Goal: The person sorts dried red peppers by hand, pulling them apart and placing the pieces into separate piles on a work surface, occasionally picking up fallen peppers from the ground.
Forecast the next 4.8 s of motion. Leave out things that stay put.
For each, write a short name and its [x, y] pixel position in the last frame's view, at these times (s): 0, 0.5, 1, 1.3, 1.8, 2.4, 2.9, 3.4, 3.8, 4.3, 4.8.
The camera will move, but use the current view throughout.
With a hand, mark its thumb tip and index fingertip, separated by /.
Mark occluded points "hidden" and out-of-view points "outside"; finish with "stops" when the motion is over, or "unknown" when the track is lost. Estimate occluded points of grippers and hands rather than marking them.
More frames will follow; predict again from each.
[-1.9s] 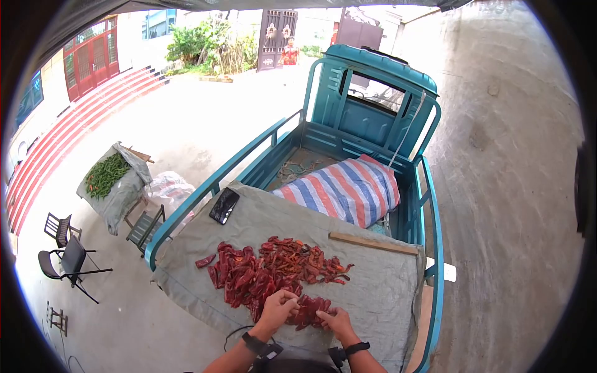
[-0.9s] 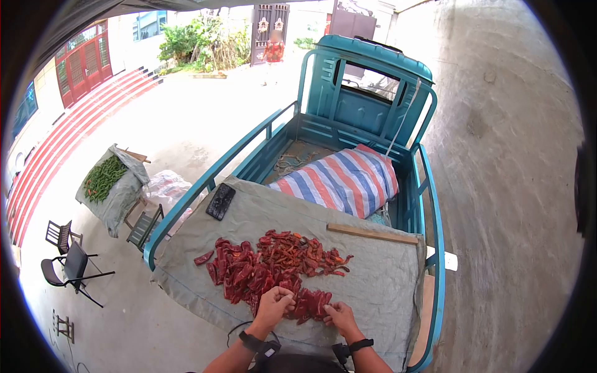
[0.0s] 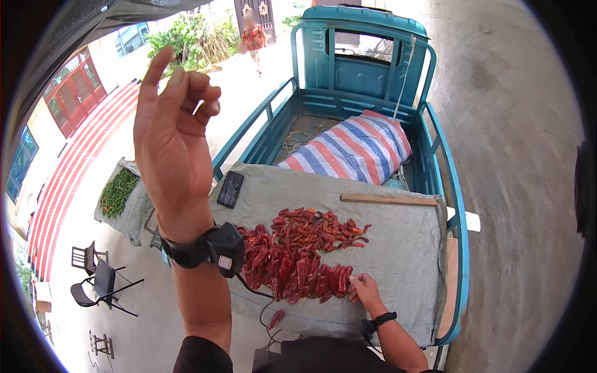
left hand: [178, 75]/[179, 54] [314, 262]/[315, 260] [299, 261]/[300, 260] [289, 255]/[290, 253] [289, 250]/[290, 248] [295, 270]/[294, 268] [276, 252]/[276, 253] [185, 253]/[187, 250] [220, 294]/[221, 294] [257, 290]/[257, 290] [249, 306]/[249, 307]
right hand: [352, 278]/[352, 282] [357, 276]/[355, 280] [357, 277]/[355, 279] [357, 278]/[355, 280] [355, 280]/[354, 282] [357, 280]/[357, 281] [358, 278]/[357, 281] [358, 279]/[357, 282] [358, 279]/[357, 282] [352, 291]/[353, 291] [350, 294]/[353, 293]

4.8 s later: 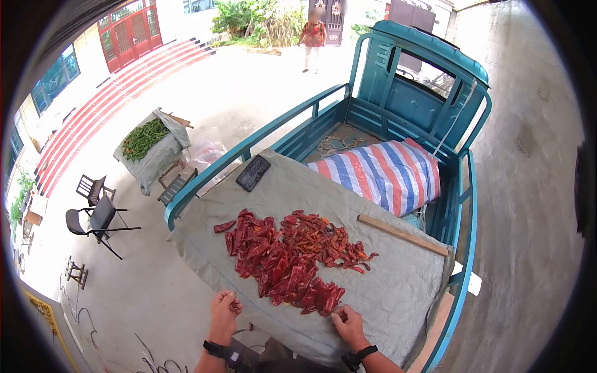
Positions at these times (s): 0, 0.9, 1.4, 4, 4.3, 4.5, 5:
small dried red pepper: [251, 326] [251, 326] [251, 326] hidden hidden [239, 314] [173, 296]
left hand: [231, 293]/[231, 294] [207, 320]/[209, 320] [211, 340]/[213, 340] unknown

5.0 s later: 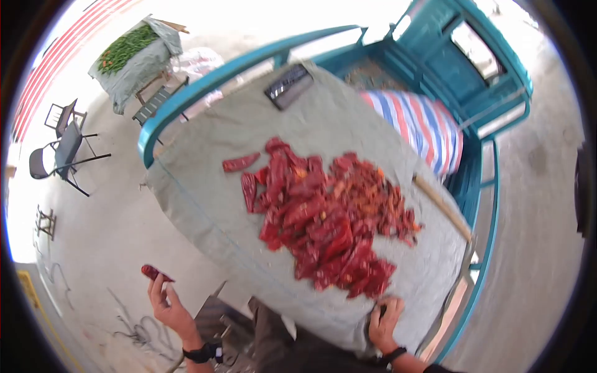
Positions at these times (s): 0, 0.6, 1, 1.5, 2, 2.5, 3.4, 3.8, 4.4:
small dried red pepper: [155, 273] [416, 260] hidden hidden hidden hidden hidden hidden hidden
tapered dried red pepper: hidden hidden [415, 286] [431, 297] [444, 293] [466, 285] stops
bunch of dried red peppers: hidden hidden hidden [390, 278] [390, 278] [391, 276] [418, 284] [422, 289] [421, 289]
left hand: [170, 285]/[163, 274] [359, 267]/[359, 249] [399, 292]/[398, 287] [399, 289]/[398, 288] [396, 271]/[395, 269] [413, 267]/[409, 265] [402, 276]/[399, 274] [393, 271]/[390, 271] [373, 297]/[376, 284]
right hand: [378, 309]/[381, 305] [380, 308]/[386, 304] [384, 312]/[391, 308] [399, 302]/[405, 294] [412, 293]/[423, 289] [378, 285]/[399, 272] [414, 294]/[431, 284] [425, 292]/[437, 287] [374, 275]/[388, 259]

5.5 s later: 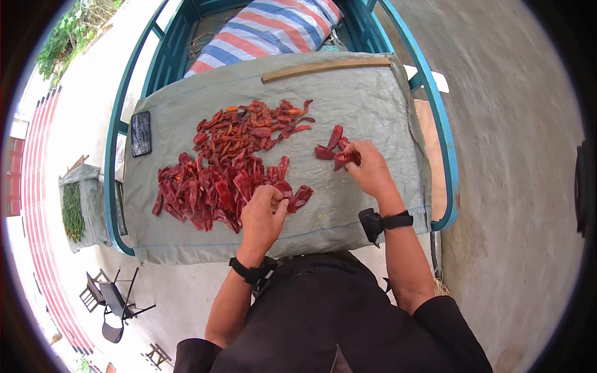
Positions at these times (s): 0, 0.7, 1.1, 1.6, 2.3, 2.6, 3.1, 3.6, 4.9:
broad dried red pepper: [285, 191] [306, 178] [339, 164] [325, 166] [325, 166] [325, 166] hidden hidden hidden
slim dried red pepper: [283, 168] [283, 168] [283, 168] [283, 168] [282, 175] [293, 164] [314, 172] hidden hidden
left hand: [285, 201]/[278, 198] [302, 188]/[298, 183] [278, 191]/[277, 184] [257, 196]/[257, 193] [247, 205]/[245, 202] [251, 204]/[251, 199] [257, 200]/[258, 196] [248, 181]/[248, 177] [284, 200]/[285, 188]
right hand: [351, 163]/[351, 152] [312, 191]/[316, 183] [344, 171]/[352, 162] [305, 202]/[294, 195] [292, 180]/[286, 168] [287, 181]/[289, 170] [312, 182]/[318, 170] [316, 179]/[323, 158] [299, 192]/[306, 165]

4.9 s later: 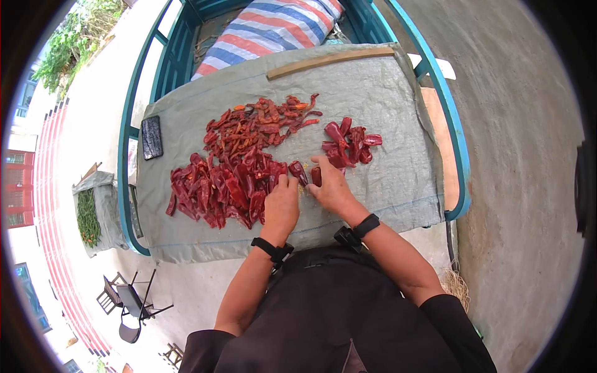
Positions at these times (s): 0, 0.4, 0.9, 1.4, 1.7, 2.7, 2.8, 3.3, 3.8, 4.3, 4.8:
short dark red dried pepper: [316, 175] [296, 171] [300, 196] [312, 188] [341, 152] hidden hidden hidden hidden hidden hidden
curved dried red pepper: hidden [297, 218] [297, 218] [303, 189] [330, 152] hidden hidden hidden hidden hidden hidden
pointed dried red pepper: [298, 173] [278, 195] [268, 206] [280, 199] [306, 173] hidden hidden hidden hidden hidden hidden
pile of thin orange-red dried peppers: [256, 125] [256, 125] [256, 125] [256, 125] [256, 125] [256, 125] [256, 125] [254, 124] [256, 122] [256, 110] [257, 108]
left hand: [295, 194]/[295, 183] [272, 184]/[264, 180] [256, 200]/[253, 196] [270, 196]/[268, 189] [296, 170]/[292, 162] [244, 147]/[239, 139] [219, 144]/[212, 136] [224, 150]/[207, 134] [231, 155]/[218, 132] [233, 130]/[219, 116] [211, 138]/[212, 131]
right hand: [309, 186]/[314, 158] [298, 180]/[299, 157] [302, 203]/[301, 192] [312, 194]/[314, 182] [335, 162]/[343, 152] [318, 151]/[318, 138] [308, 151]/[304, 139] [283, 147]/[272, 144] [273, 151]/[260, 148] [270, 134]/[256, 127] [267, 146]/[257, 142]

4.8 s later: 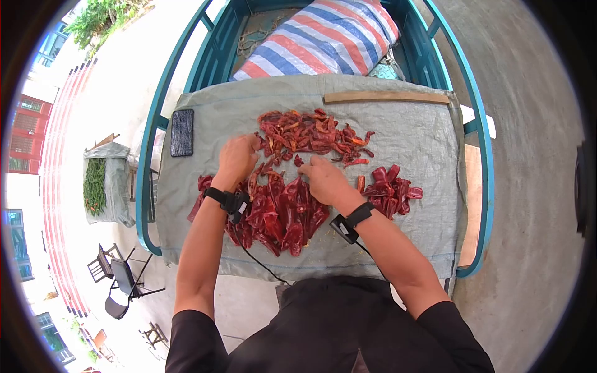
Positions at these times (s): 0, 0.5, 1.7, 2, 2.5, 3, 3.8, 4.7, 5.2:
bunch of large dried red peppers: hidden hidden hidden hidden hidden hidden [317, 217] [340, 221] [356, 222]
left hand: [253, 155]/[255, 147] [252, 152]/[249, 146] [266, 172]/[261, 160] [282, 154]/[276, 148] [300, 145]/[302, 136] [317, 134]/[313, 124] [277, 170]/[277, 165] [322, 228]/[318, 217] [349, 224]/[348, 218]
right hand: [313, 178]/[303, 171] [313, 152]/[310, 148] [362, 223]/[364, 214] [356, 235]/[359, 224] [356, 243]/[358, 231] [361, 251]/[364, 239] [348, 242]/[352, 226] [341, 220]/[344, 205] [357, 221]/[365, 198]

